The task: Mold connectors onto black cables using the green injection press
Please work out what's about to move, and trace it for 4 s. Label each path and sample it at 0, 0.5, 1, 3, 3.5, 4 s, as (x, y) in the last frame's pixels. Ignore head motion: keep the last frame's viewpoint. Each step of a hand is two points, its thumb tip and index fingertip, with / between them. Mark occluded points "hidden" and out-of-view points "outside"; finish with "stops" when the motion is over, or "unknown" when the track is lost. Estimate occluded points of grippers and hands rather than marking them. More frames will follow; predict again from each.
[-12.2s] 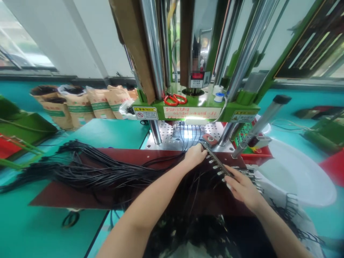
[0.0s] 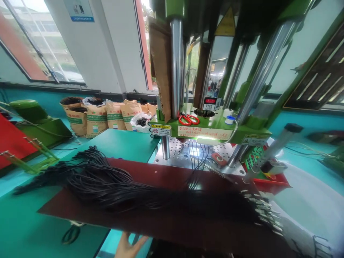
large bundle of black cables: (110, 186) (110, 186) (110, 186) (122, 188) (123, 181) (135, 181)

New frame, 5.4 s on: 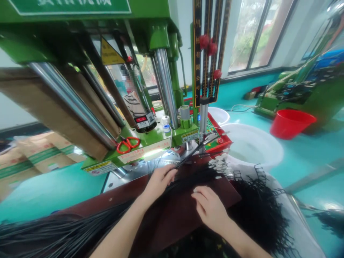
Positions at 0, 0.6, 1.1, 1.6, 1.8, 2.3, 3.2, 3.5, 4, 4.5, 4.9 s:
long metal connector jig bar: hidden hidden hidden (176, 163) (176, 163) (176, 163) (174, 160) (189, 172) (190, 173) (191, 172) (188, 178)
small bunch of black cables: (182, 163) (202, 172) (207, 165) (223, 164) (223, 188) (203, 221) (175, 204) (185, 205) (189, 202) (176, 201) (185, 202)
left hand: (176, 169)/(176, 176) (195, 172)/(197, 182) (210, 159)/(207, 167) (230, 162)/(229, 168) (231, 181)/(231, 187) (208, 199)/(213, 213) (175, 186)/(182, 194) (191, 189)/(191, 195) (199, 192)/(197, 198) (179, 184)/(185, 187) (195, 193)/(192, 200)
right hand: (200, 201)/(192, 197) (220, 156)/(211, 152) (231, 158)/(224, 156) (230, 160)/(223, 150) (224, 176)/(213, 171) (189, 194)/(177, 187) (185, 162)/(184, 162) (200, 182)/(198, 180) (201, 182)/(196, 176) (201, 181)/(197, 174) (198, 185)/(194, 178)

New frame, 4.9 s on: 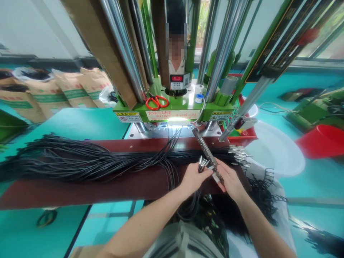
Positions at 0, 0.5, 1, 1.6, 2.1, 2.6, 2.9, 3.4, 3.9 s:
long metal connector jig bar: (207, 155) (204, 156) (206, 156) (202, 156) (201, 159) stops
small bunch of black cables: (199, 174) (197, 173) (194, 175) (194, 174) (193, 175) (192, 177) stops
left hand: (212, 170)/(205, 175) (211, 170)/(205, 175) (206, 162)/(201, 167) (201, 160)/(200, 168) (200, 160)/(199, 168) (190, 155)/(196, 161) (186, 152)/(189, 157) (191, 155)/(191, 163) (187, 153)/(190, 165)
right hand: (217, 165)/(211, 158) (214, 167)/(209, 159) (216, 166)/(210, 159) (212, 168)/(208, 160) (212, 168)/(207, 161) (211, 167)/(207, 160) (212, 167)/(207, 161) (211, 169)/(205, 162) (213, 168)/(208, 161)

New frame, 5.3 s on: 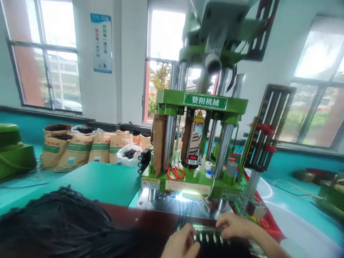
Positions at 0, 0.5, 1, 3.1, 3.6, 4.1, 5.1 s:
long metal connector jig bar: hidden hidden hidden (193, 185) (197, 190) (201, 195) (199, 205)
long metal connector jig bar: (207, 229) (202, 229) (197, 230) (202, 227) stops
small bunch of black cables: (183, 215) (185, 214) (184, 215) (184, 209) (181, 200) (187, 212) (78, 205)
small bunch of black cables: (205, 247) (201, 248) (197, 249) (206, 252) stops
left hand: (194, 246)/(196, 240) (188, 201)/(189, 202) (194, 201)/(192, 202) (191, 199)/(191, 201) (190, 194)/(191, 196) (196, 200)/(203, 205) (88, 181)/(87, 194)
right hand: (223, 239)/(218, 236) (215, 232)/(206, 228) (208, 226)/(204, 224) (212, 204)/(211, 200) unknown

